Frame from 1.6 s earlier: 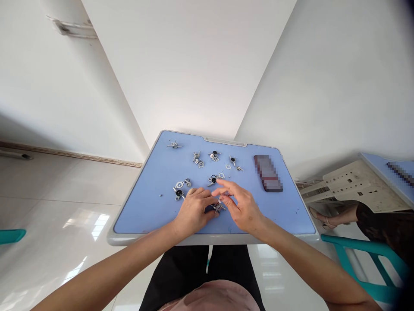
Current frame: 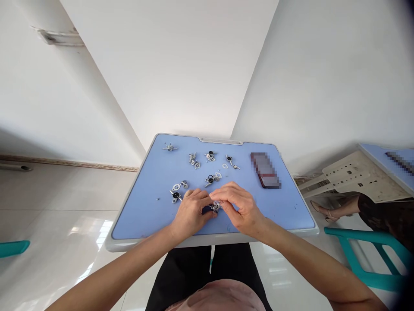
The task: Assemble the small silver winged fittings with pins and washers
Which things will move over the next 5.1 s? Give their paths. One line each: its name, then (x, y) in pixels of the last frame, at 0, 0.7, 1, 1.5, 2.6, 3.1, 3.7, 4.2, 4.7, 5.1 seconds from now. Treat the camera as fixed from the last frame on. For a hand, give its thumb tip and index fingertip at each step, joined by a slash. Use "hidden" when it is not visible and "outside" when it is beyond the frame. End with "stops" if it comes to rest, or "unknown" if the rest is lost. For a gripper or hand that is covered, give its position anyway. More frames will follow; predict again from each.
silver winged fitting with black centre: (215, 206) (220, 212) (222, 213) (223, 213) (230, 204) (228, 203) (225, 196) stops
tiny clear-handled screwdriver: (220, 200) (223, 201) (233, 198) hidden hidden (260, 216) hidden hidden hidden hidden
left hand: (214, 210)/(215, 206) (212, 212)/(214, 208) (214, 211)/(216, 207) (215, 211)/(218, 206) (211, 210)/(217, 205) (211, 211)/(217, 201) (211, 210)/(216, 201) (203, 208)/(208, 197) (174, 200)/(181, 193) (165, 151)/(166, 144)
right hand: (220, 199)/(210, 199) (224, 194)/(215, 176) (239, 195)/(230, 180) (224, 205)/(221, 207) (237, 204)/(235, 207) (232, 203)/(230, 211) (237, 194)/(236, 198) (235, 196)/(234, 202) (231, 199)/(229, 201) (226, 196)/(223, 200)

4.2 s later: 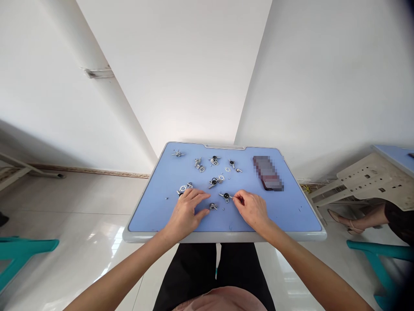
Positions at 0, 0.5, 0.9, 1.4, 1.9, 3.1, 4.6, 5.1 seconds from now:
silver winged fitting: (178, 154) (178, 154) (178, 154) (185, 152) (247, 209) (246, 215) hidden hidden
left hand: (206, 207)/(210, 197) (179, 197)/(185, 191) (172, 157)/(174, 150) (186, 154)/(186, 150) (241, 209)/(248, 207) (242, 217)/(243, 215) unknown
right hand: (236, 197)/(235, 202) (232, 200)/(230, 201) (227, 196)/(225, 201) (263, 202)/(256, 194) (273, 208)/(278, 196) (276, 207)/(274, 203) unknown

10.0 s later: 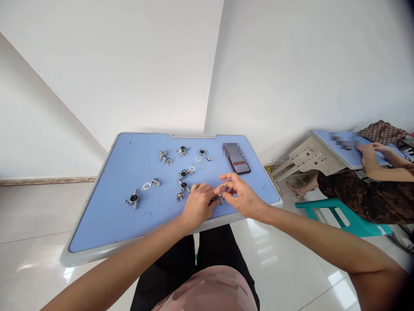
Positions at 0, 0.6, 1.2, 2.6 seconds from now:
right hand: (224, 194)/(218, 182) (230, 188)/(224, 187) (227, 195)/(222, 195) (225, 193)/(218, 186)

